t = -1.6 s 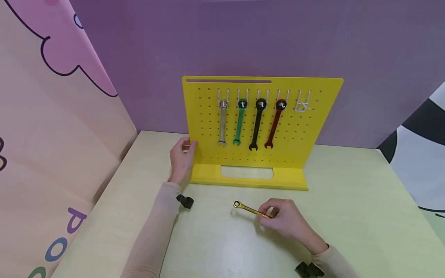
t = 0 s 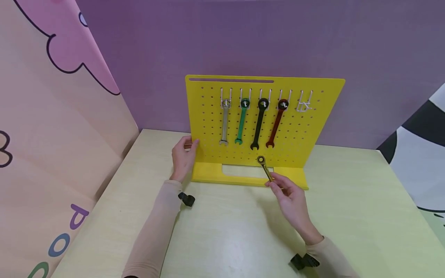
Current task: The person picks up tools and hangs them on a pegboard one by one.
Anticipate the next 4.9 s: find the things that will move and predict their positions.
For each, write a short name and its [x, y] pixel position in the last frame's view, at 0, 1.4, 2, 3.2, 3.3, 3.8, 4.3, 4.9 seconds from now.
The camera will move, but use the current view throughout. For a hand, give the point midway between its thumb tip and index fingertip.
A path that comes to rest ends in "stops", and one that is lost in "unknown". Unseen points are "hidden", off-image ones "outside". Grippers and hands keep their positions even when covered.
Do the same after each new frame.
gold combination wrench: [268, 175] [291, 160] [297, 152] [307, 137] [306, 136] [305, 134] [303, 133] [301, 131]
right hand: [275, 177] [294, 159] [300, 150] [310, 135] [310, 134] [309, 131] [308, 129] [306, 127]

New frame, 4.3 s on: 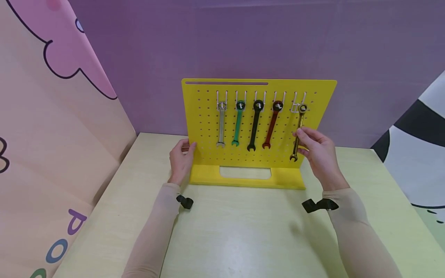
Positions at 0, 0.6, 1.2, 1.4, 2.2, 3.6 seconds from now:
gold combination wrench: [298, 134] [296, 132] [294, 130] [293, 129] [293, 126] [290, 124]
right hand: [303, 130] [301, 128] [299, 126] [298, 126] [298, 125] [299, 138]

